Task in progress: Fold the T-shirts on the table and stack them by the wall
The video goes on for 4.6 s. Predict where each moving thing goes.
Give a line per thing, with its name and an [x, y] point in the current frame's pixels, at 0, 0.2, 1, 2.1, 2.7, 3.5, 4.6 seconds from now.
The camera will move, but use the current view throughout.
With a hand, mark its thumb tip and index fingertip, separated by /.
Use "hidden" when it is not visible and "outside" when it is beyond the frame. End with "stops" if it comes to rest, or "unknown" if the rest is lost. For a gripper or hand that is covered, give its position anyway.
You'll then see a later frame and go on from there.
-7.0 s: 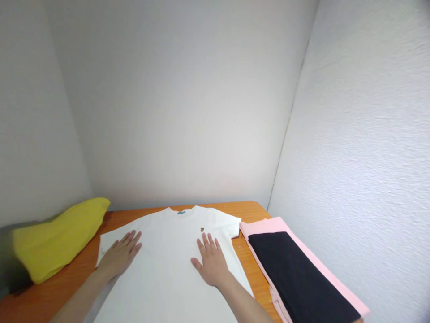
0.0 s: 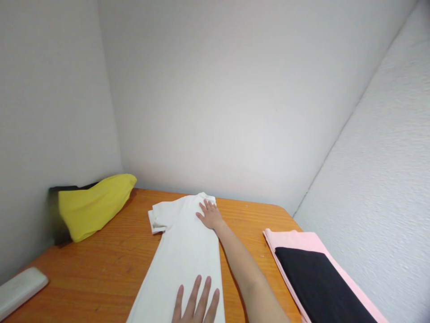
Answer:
white T-shirt: [187, 256] [187, 256] [187, 256] [187, 256] [187, 256] [193, 234] [186, 243]

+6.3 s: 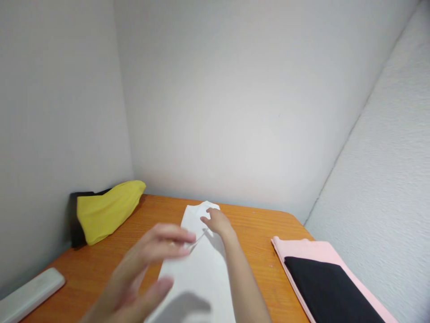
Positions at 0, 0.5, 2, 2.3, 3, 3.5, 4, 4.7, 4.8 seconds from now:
white T-shirt: [200, 265] [196, 258] [198, 260] [200, 259] [196, 279] stops
left hand: [165, 269]/[180, 248] [174, 248]/[183, 239] [181, 248]/[182, 253] [180, 258]/[189, 255] [178, 267]/[191, 251] [182, 278]/[188, 255] stops
right hand: [202, 218]/[207, 213] [203, 224]/[206, 222] [206, 225]/[206, 222] [202, 220]/[203, 214] [183, 231]/[186, 219] [182, 231]/[186, 219] [189, 230]/[192, 215] outside outside

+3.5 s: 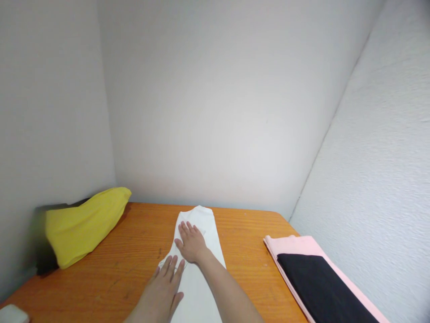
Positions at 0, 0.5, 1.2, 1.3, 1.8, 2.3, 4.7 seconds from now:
white T-shirt: [193, 274] [193, 274] [193, 274] [193, 274] [193, 274] [193, 274] outside
left hand: [178, 292]/[184, 265] [181, 292]/[181, 265] [181, 293]/[182, 264] [180, 293]/[182, 265] [196, 320]/[194, 287] [181, 310]/[176, 278] outside
right hand: [176, 240]/[179, 226] [183, 238]/[186, 222] outside outside [197, 292]/[202, 260] [205, 275]/[212, 250] outside

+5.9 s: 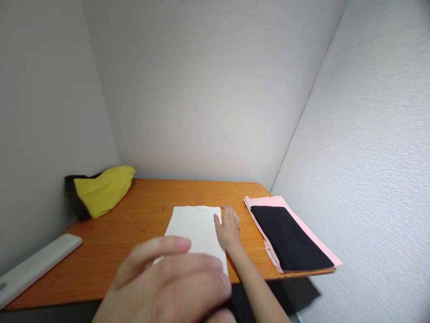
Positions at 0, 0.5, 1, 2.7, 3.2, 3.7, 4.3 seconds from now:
white T-shirt: [195, 233] [195, 233] [195, 233] [213, 235] [232, 236] [322, 229] [301, 229]
right hand: [218, 216]/[221, 209] [217, 236]/[218, 228] [200, 220]/[203, 210] [228, 259]/[242, 252] [234, 275]/[237, 260] [319, 235]/[329, 235] [311, 240]/[313, 235]

